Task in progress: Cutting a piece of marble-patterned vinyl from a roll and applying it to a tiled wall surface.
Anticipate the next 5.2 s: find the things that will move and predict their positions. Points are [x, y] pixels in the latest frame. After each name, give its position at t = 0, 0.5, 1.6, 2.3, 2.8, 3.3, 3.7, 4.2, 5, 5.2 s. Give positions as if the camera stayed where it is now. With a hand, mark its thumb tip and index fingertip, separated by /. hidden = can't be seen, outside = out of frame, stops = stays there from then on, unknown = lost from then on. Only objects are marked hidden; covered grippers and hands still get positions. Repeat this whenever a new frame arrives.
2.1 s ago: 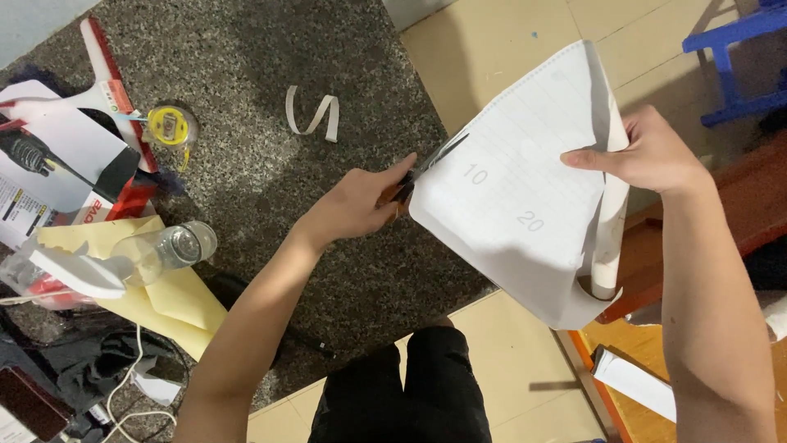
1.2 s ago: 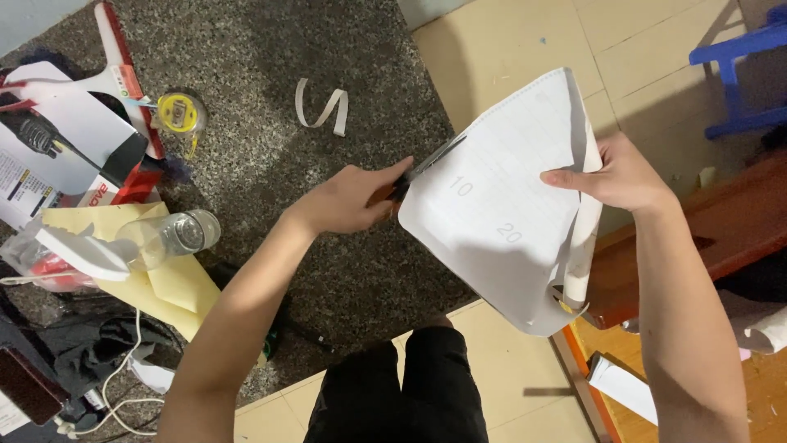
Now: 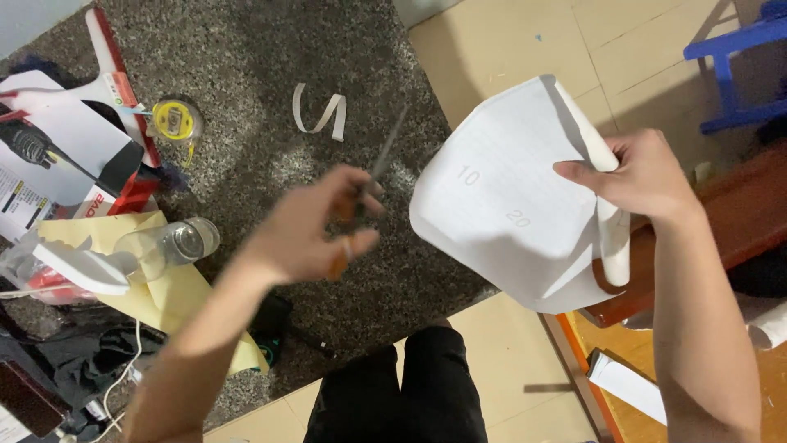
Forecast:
orange-handled scissors: [363, 197] [414, 176] [423, 79] [518, 247] [454, 207] [430, 198] [427, 169] [458, 192] [346, 174] [353, 233]
white vinyl sheet with numbered backing: [523, 199] [502, 210] [452, 226] [432, 85] [449, 94] [469, 110] [489, 124] [555, 215] [501, 230] [487, 266]
left hand: [375, 241]/[381, 196] [414, 221]/[413, 170] [429, 121]/[445, 72] [494, 273]/[502, 245] [483, 195]/[455, 187] [467, 219]/[446, 182] [463, 186]/[434, 146] [444, 233]/[467, 202] [369, 192]/[352, 165] [369, 253]/[345, 225]
right hand: [561, 173]/[584, 185] [553, 197]/[555, 194] [589, 199]/[623, 100] [581, 142]/[581, 144] [538, 174]/[536, 167] [572, 157]/[569, 144] [584, 235]/[570, 190] [532, 238]/[577, 222] [403, 209]/[424, 184] [399, 224]/[440, 192]

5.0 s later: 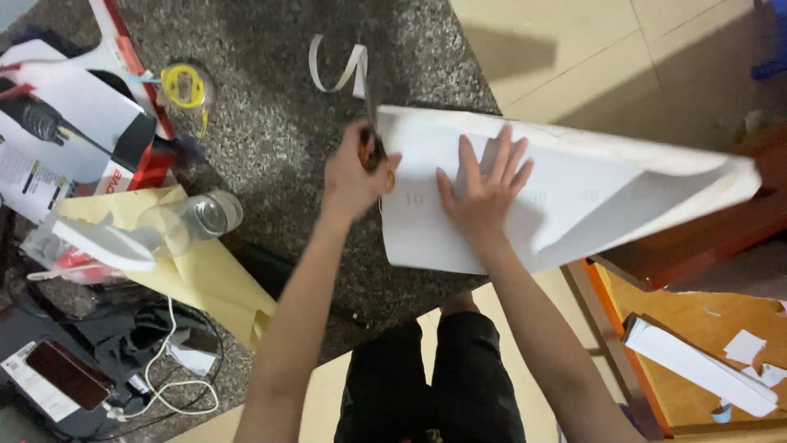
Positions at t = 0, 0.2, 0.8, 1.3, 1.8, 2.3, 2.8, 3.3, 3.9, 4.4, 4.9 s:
orange-handled scissors: [374, 138] [382, 203] [384, 330] [379, 419] [386, 365] [395, 351] [426, 371] [423, 365] [422, 365] [418, 366] [415, 367]
white vinyl sheet with numbered backing: [547, 191] [531, 231] [488, 326] [437, 403] [435, 371] [434, 370] [435, 373] [440, 381] stops
left hand: [400, 156]/[379, 128] [400, 223]/[374, 194] [391, 332]/[375, 329] [402, 418]/[377, 412] [395, 366]/[390, 363] [402, 357]/[397, 355] [427, 378]/[425, 369] [420, 372]/[419, 360] [417, 372]/[412, 366] [406, 373]/[408, 367] [404, 373]/[408, 367]
right hand: [435, 174]/[458, 144] [433, 191]/[476, 153] unknown

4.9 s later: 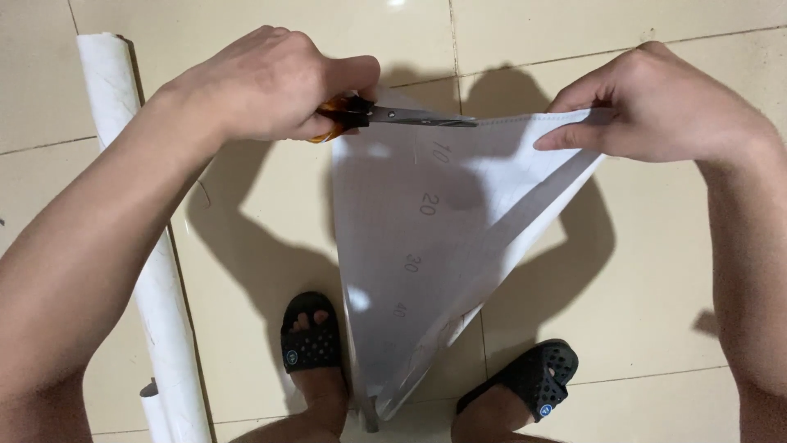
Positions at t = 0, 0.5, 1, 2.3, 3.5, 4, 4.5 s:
orange-handled scissors: [379, 114] [378, 108] [332, 122] [345, 119] [356, 120] [362, 117] [367, 117]
white vinyl sheet with numbered backing: [433, 234] [424, 234] [395, 238] [388, 236] stops
left hand: [328, 117]/[350, 101] [325, 117]/[352, 95] [297, 138]/[321, 113] [313, 136]/[333, 115] [325, 141]/[344, 118] [328, 141]/[344, 109] [335, 141]/[346, 109]
right hand: [545, 149]/[550, 148] [527, 131]/[534, 114] [467, 137]/[475, 140] [465, 134]/[471, 146] [458, 137]/[475, 158] [455, 134]/[473, 157] [452, 134]/[484, 160]

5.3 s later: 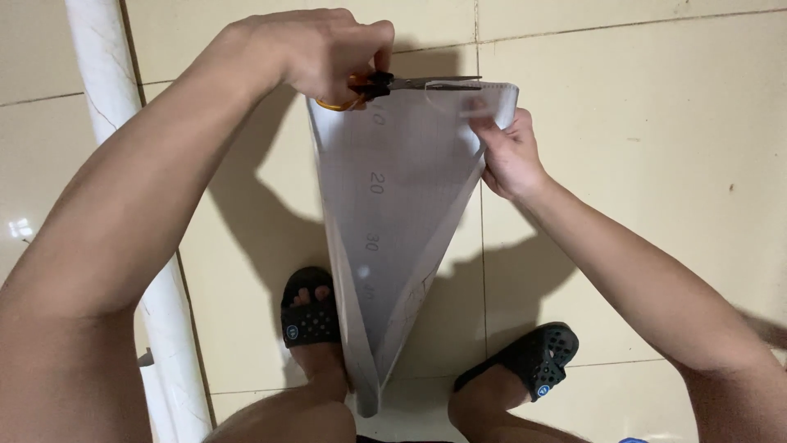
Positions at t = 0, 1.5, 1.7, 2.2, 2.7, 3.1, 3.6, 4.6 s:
orange-handled scissors: [395, 84] [421, 89] [426, 88] [439, 92] [448, 98] [454, 96] [404, 24] [503, 122]
white vinyl sheet with numbered backing: [393, 215] [392, 219] [393, 220] [392, 221] [395, 225] [396, 226] [421, 206] [496, 185]
left hand: [357, 105]/[374, 73] [383, 105]/[401, 73] [384, 105]/[405, 74] [392, 110]/[412, 81] [403, 115]/[424, 86] [411, 113]/[429, 84] [407, 82]/[418, 26] [505, 157]/[506, 120]
right hand: [471, 115]/[473, 128] [470, 110]/[455, 119] [469, 109]/[456, 123] [466, 113]/[453, 124] [465, 116]/[455, 130] [465, 114]/[459, 134] [524, 95]/[505, 93] [597, 119]/[609, 88]

